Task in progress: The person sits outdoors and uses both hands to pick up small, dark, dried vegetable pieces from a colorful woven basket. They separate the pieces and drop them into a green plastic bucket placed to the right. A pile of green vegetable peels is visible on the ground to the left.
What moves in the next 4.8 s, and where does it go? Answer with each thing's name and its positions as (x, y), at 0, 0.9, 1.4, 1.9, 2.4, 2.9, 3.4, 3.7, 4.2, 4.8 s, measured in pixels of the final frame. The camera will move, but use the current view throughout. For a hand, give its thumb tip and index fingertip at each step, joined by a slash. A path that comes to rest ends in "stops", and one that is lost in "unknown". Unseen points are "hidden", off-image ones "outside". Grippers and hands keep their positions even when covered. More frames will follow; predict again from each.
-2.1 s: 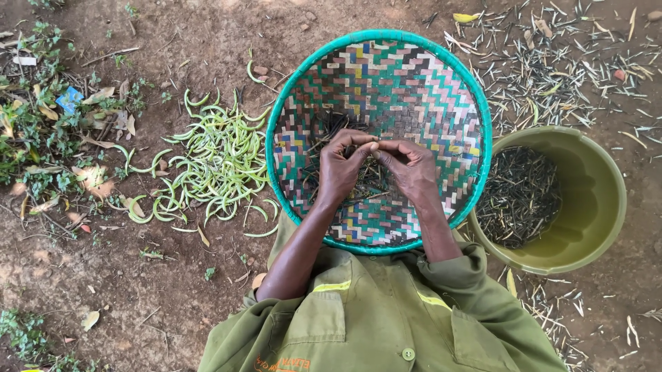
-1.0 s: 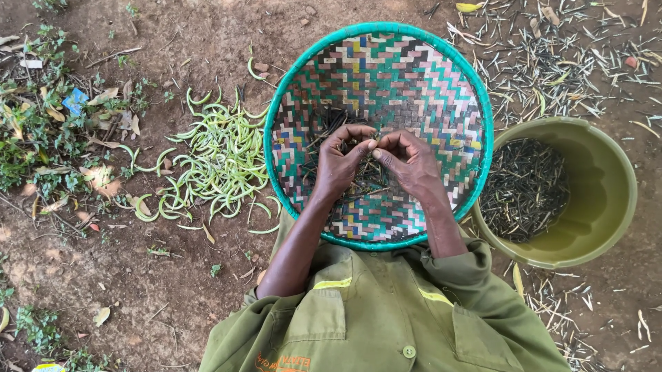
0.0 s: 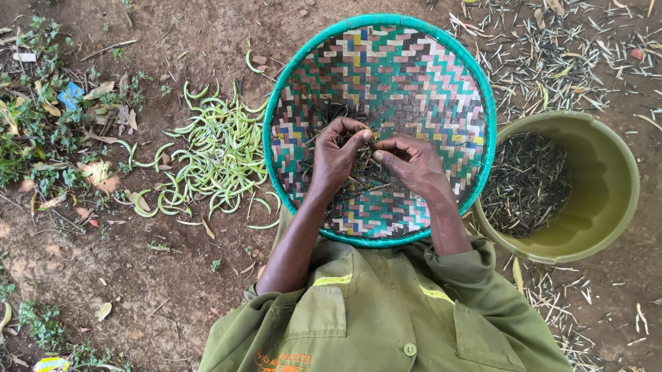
left hand: (367, 128)/(364, 128) (370, 137)/(369, 138) (376, 139)/(375, 138) (372, 137)/(367, 138) (375, 137)/(376, 136) (368, 130)/(373, 130) (373, 140)/(374, 118) (381, 141)/(382, 115) (395, 150)/(400, 129) (380, 115)/(385, 110)
right hand: (374, 153)/(374, 147) (372, 154)/(379, 152) (375, 152)/(381, 143) (392, 141)/(379, 141) (387, 148)/(383, 145) (391, 141)/(384, 138) (558, 92)/(551, 59) (368, 146)/(369, 129) (392, 131)/(389, 130) (391, 138)/(390, 134)

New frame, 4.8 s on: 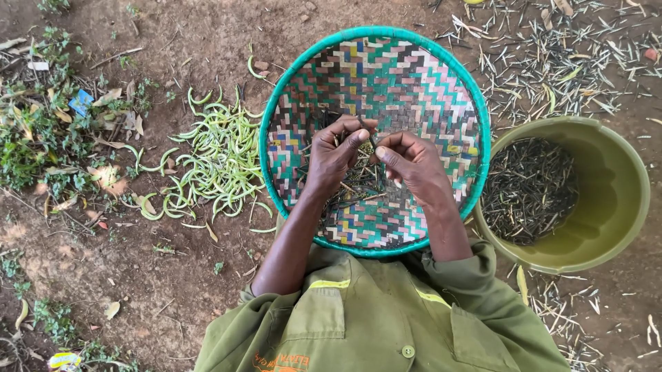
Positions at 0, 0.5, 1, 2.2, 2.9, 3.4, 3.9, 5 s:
left hand: (366, 129)/(371, 123) (362, 135)/(360, 135) (362, 133)/(361, 128) (366, 145)/(367, 140) (366, 144)/(366, 140) (370, 146)/(366, 142) (363, 138)/(363, 139) (369, 147)/(367, 144)
right hand: (378, 151)/(378, 147) (364, 149)/(363, 143) (367, 151)/(370, 141) (369, 150)/(373, 146) (370, 148)/(373, 146) (373, 152)/(373, 147) (366, 150)/(368, 143) (366, 151)/(373, 146)

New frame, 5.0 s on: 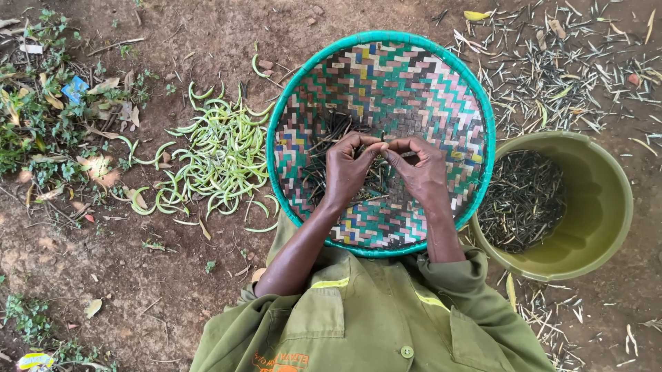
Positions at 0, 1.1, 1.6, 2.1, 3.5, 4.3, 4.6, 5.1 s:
dark dried bean pod: hidden hidden hidden hidden hidden (395, 135) (379, 140) (379, 140)
left hand: (384, 145)/(381, 143) (381, 144)/(382, 139) (388, 149)/(391, 149) (387, 149)/(389, 145) (380, 137)/(380, 125) (386, 140)/(385, 129) (376, 135)/(375, 131) (375, 133)/(375, 134)
right hand: (380, 149)/(386, 145) (391, 145)/(390, 139) (395, 140)/(395, 139) (402, 136)/(398, 136) (439, 129)/(434, 123) (412, 132)/(411, 128) (380, 151)/(380, 142) (380, 150)/(379, 141)

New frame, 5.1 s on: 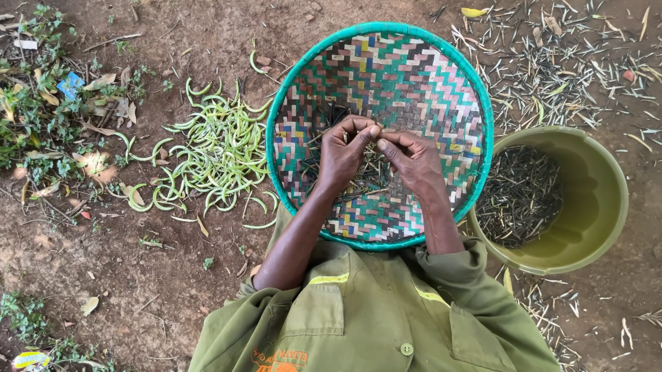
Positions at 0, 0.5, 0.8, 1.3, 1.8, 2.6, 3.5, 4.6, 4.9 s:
left hand: (375, 126)/(375, 127) (382, 131)/(381, 126) (381, 132)/(380, 130) (382, 135)/(382, 137) (385, 139)/(385, 132) (379, 133)/(384, 138) (383, 136)/(381, 132) (379, 140)/(378, 137) (380, 140)/(377, 127)

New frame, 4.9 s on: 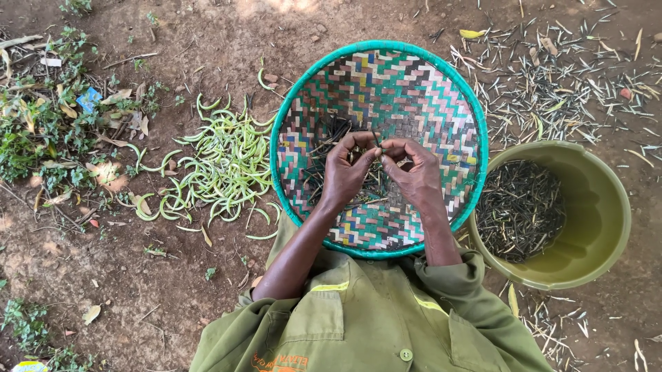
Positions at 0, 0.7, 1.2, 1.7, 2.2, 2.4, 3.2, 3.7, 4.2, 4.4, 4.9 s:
dark dried bean pod: (376, 143) (380, 147) (381, 149) (380, 150) (380, 149) (379, 151) (384, 146) (381, 147) (395, 144) (401, 141) (399, 132)
left hand: (379, 147)/(376, 136) (379, 150)/(378, 148) (378, 150)/(377, 147) (378, 149)/(377, 147) (378, 151)/(376, 151) (376, 150)/(374, 154) (378, 145)/(381, 144) (379, 143)/(378, 144) (393, 139)/(394, 144) (397, 137)/(398, 140) (397, 132)/(398, 128)
right hand: (382, 156)/(383, 146) (383, 157)/(386, 151) (381, 160)/(386, 154) (382, 157)/(383, 154) (379, 157)/(382, 154) (378, 157)/(379, 154) (391, 144)/(385, 155) (378, 153)/(381, 152) (399, 150)/(396, 153) (405, 146)/(401, 151) (403, 134)/(397, 141)

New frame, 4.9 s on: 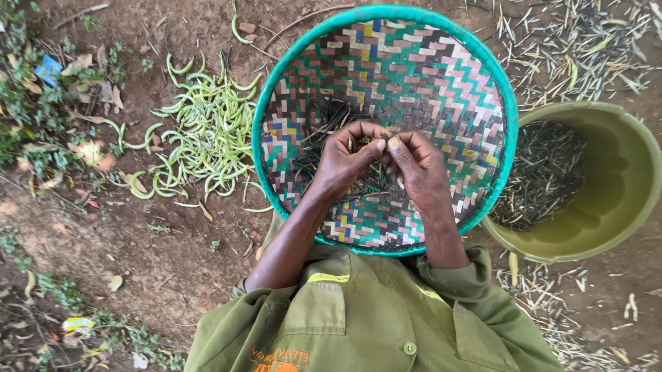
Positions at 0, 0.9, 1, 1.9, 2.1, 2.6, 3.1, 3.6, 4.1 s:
dark dried bean pod: (388, 138) (370, 153) (371, 153) (365, 156) (364, 154) hidden hidden hidden hidden
dark dried bean pod: hidden hidden hidden hidden hidden hidden hidden (372, 154) (358, 155)
left hand: (384, 141)/(386, 134) (366, 156)/(367, 149) (368, 159)/(368, 148) (361, 149)/(359, 147) (355, 146)/(353, 144) (328, 132)/(349, 128) (325, 130)/(370, 124) (381, 190)/(381, 163) (357, 153)/(360, 149)
right hand: (392, 141)/(386, 146) (375, 156)/(376, 155) (376, 155)/(378, 154) (360, 171)/(370, 146) (372, 169)/(376, 148) (485, 130)/(483, 136) (339, 168)/(341, 155) (395, 141)/(399, 138) (365, 166)/(361, 157)

